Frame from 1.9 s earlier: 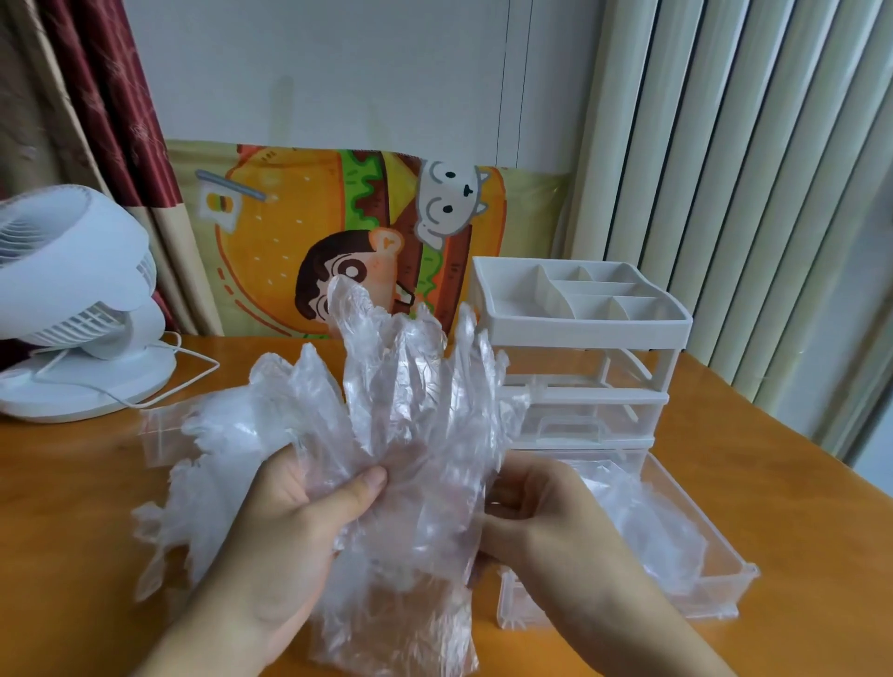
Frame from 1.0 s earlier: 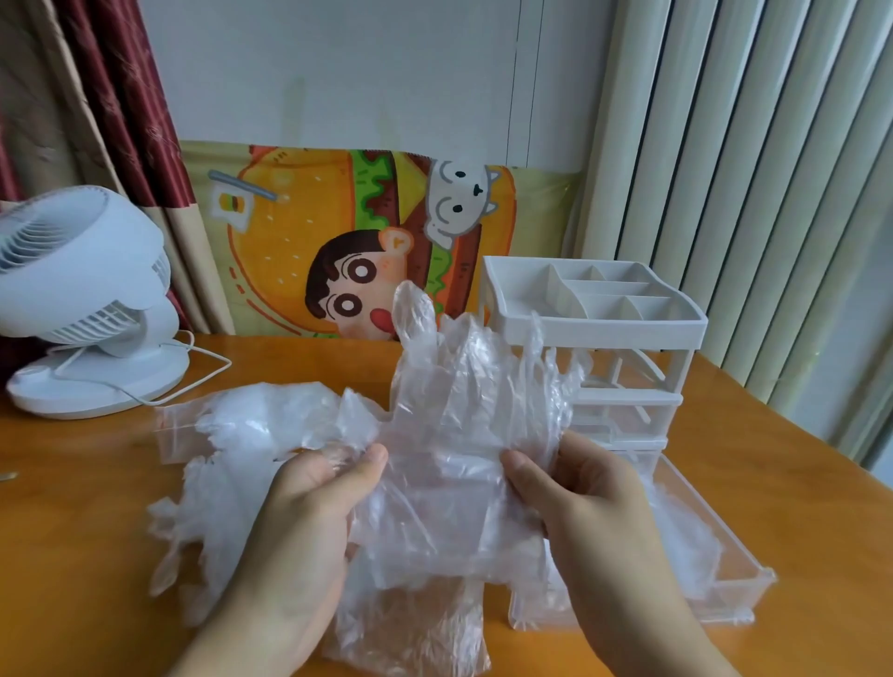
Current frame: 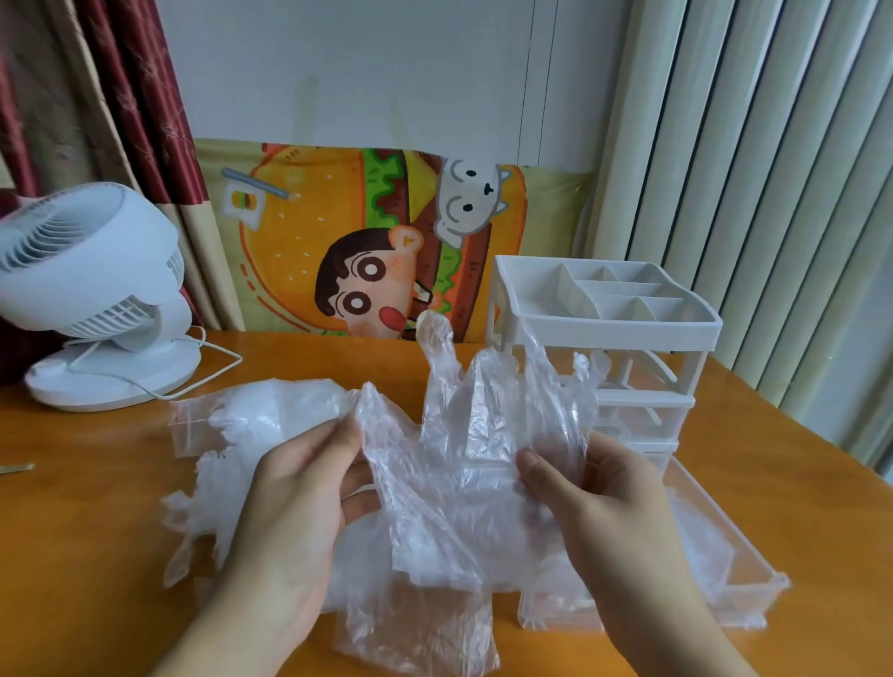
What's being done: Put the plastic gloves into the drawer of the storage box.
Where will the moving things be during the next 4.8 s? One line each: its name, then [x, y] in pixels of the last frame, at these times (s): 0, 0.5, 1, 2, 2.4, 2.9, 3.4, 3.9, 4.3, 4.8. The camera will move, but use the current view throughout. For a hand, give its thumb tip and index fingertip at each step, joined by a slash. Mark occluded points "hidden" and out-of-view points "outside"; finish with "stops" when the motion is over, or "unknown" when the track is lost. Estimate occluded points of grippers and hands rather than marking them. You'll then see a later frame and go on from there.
bunch of clear plastic gloves: [481, 472] [474, 478] [454, 535] [432, 475] [501, 451] [608, 513] [611, 525] [612, 530] [595, 527] [592, 540]
left hand: [355, 418]/[395, 426] [400, 439]/[414, 443] [396, 459]/[417, 497] [448, 451]/[425, 463] [452, 478]/[463, 539] [650, 501]/[672, 503] [635, 531]/[620, 516] [626, 569]/[595, 496] [612, 574]/[593, 482] [589, 570]/[571, 481]
right hand: [525, 458]/[523, 472] [531, 446]/[532, 480] [530, 469]/[531, 500] [530, 433]/[506, 462] [579, 436]/[575, 449] [682, 485]/[717, 499] [686, 482]/[682, 488] [713, 501]/[693, 468] [635, 561]/[621, 501] [675, 574]/[624, 501]

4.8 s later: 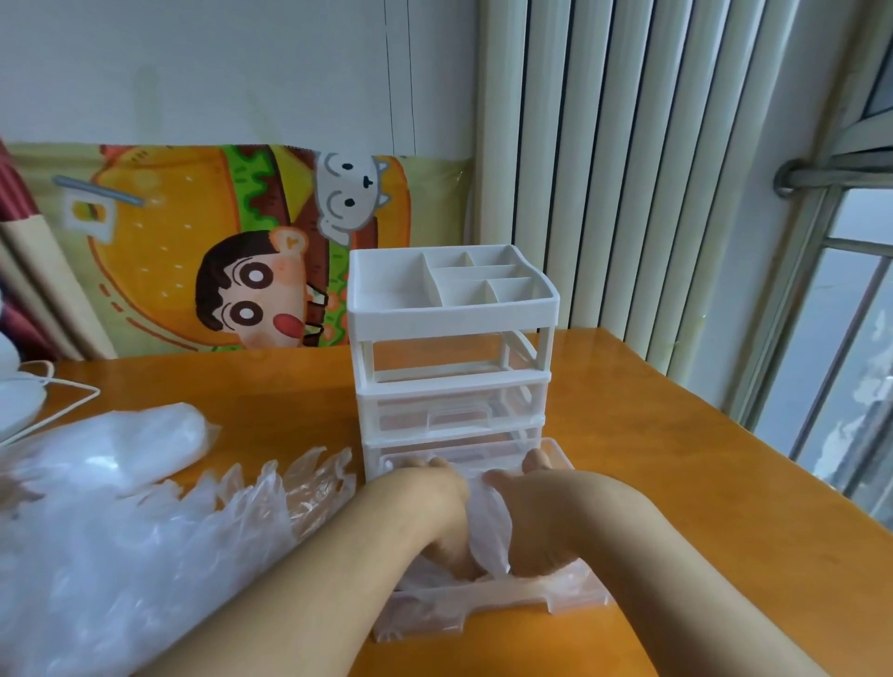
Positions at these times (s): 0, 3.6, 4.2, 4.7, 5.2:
clear plastic glove: [307, 505] hidden [238, 499] [266, 507] [278, 517]

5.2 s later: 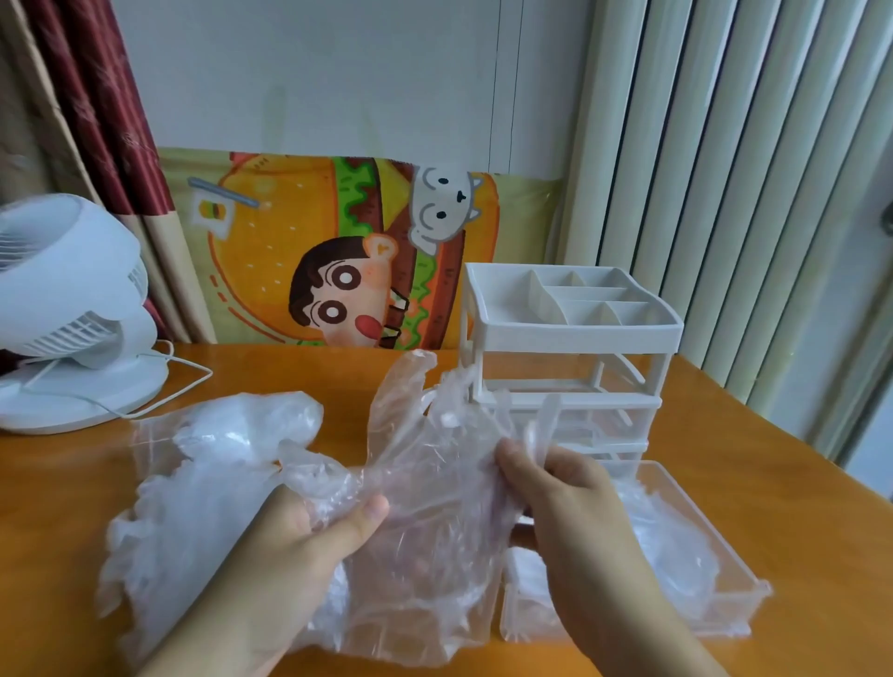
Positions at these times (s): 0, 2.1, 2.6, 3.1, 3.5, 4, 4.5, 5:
clear plastic glove: [433, 510] [391, 523] [392, 507] [378, 493] [420, 475] [509, 456] [650, 507] [652, 531]
left hand: [398, 480]/[388, 485] [374, 482]/[390, 506] unknown
right hand: [500, 445]/[478, 477] [405, 531]/[413, 530] [370, 573]/[409, 474] [409, 559]/[419, 512] [479, 499]/[469, 481] [588, 447]/[580, 452] [667, 492]/[682, 517] [695, 508]/[701, 518]

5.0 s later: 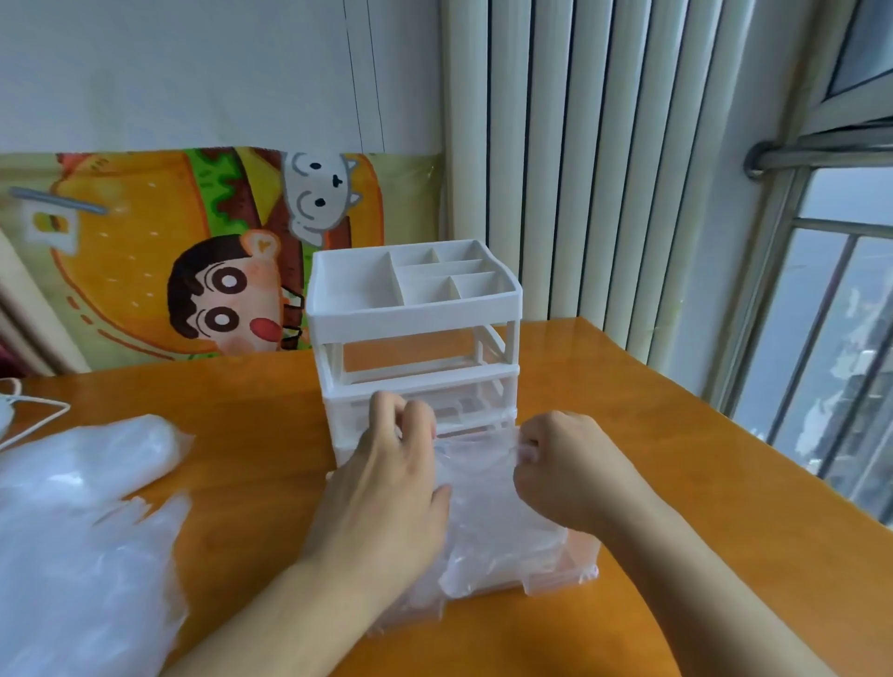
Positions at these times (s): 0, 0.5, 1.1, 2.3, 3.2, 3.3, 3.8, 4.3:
clear plastic glove: [481, 503] [485, 505] [469, 510] [393, 529] [359, 539] [359, 539] hidden hidden
clear plastic drawer: [481, 544] [481, 544] [469, 548] [402, 563] [309, 569] stops
left hand: [458, 478]/[436, 442] [496, 525]/[447, 450] [442, 530]/[438, 479] [365, 527]/[369, 473] [200, 478]/[203, 452] [147, 513]/[125, 478] [50, 526]/[1, 595] [10, 530]/[30, 475]
right hand: [544, 468]/[545, 477] [544, 457]/[540, 473] [472, 555]/[458, 465] [385, 574]/[360, 482] [431, 479]/[390, 487] [415, 491]/[370, 498] [286, 494]/[210, 519] [52, 548]/[139, 521]

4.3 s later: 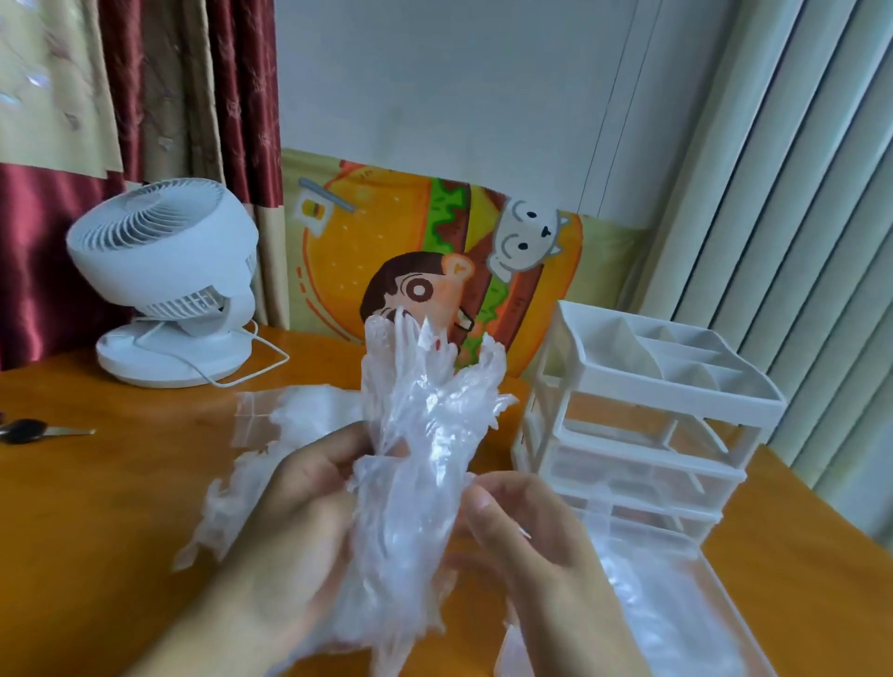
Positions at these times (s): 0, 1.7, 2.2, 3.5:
thick bunch of clear plastic gloves: [412, 475] [431, 481] [488, 509] [501, 521]
left hand: [421, 482]/[440, 443] [408, 459]/[425, 470] [429, 451]/[462, 480] [463, 484]/[437, 530]
right hand: [455, 510]/[463, 504] [441, 559]/[434, 499] [510, 511]/[505, 501] [524, 517]/[531, 514]

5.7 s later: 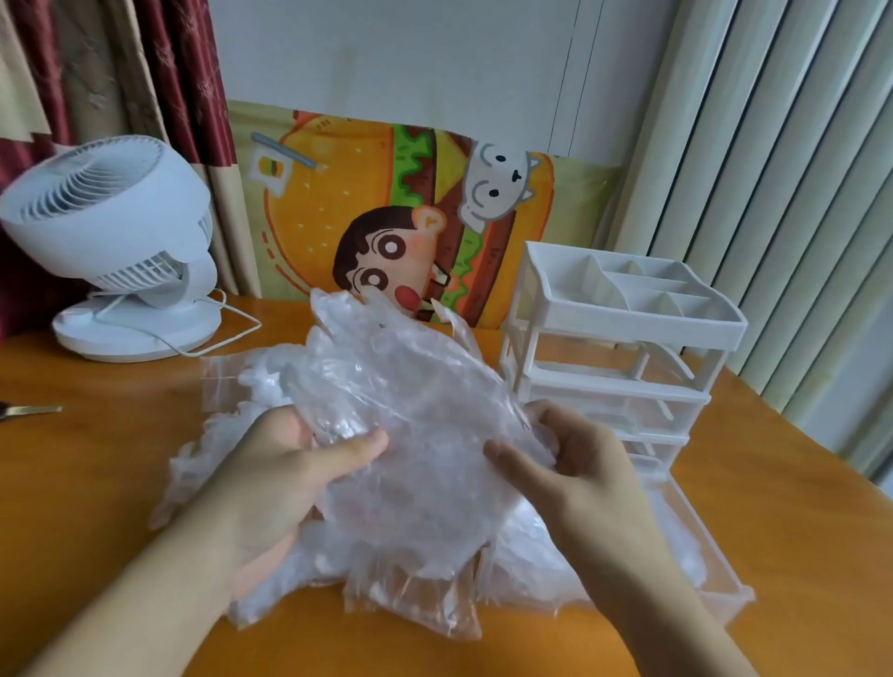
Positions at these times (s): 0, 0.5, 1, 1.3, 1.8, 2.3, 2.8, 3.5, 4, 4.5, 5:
thick bunch of clear plastic gloves: [412, 440] [533, 412] [644, 419] [695, 503] [692, 526] [662, 516] [636, 544] [628, 540] [609, 516] stops
clear plastic glove: [416, 589] [416, 589] [416, 589] [416, 589] [416, 589] [416, 589] [416, 589] [416, 589] [416, 589] [411, 429] [463, 467]
clear plastic drawer: [621, 547] [621, 547] [621, 547] [621, 547] [621, 547] [664, 549] [620, 542] [602, 540] [621, 530] stops
left hand: [401, 432]/[341, 449] [458, 431]/[468, 495] [557, 409]/[561, 392] [608, 497]/[619, 483] [628, 549]/[586, 470] [609, 537]/[582, 486] [553, 511]/[560, 493] [549, 527]/[541, 457] [443, 440]/[440, 433] [400, 414]/[410, 416] [468, 412]/[479, 410]
right hand: [488, 449]/[495, 450] [558, 384]/[514, 401] [668, 456]/[664, 469] [662, 495]/[683, 519] [675, 508]/[683, 487] [604, 566]/[579, 449] [604, 569]/[558, 492] [612, 522]/[596, 468] [659, 449]/[615, 446] [529, 423]/[514, 417] [466, 462]/[466, 437]

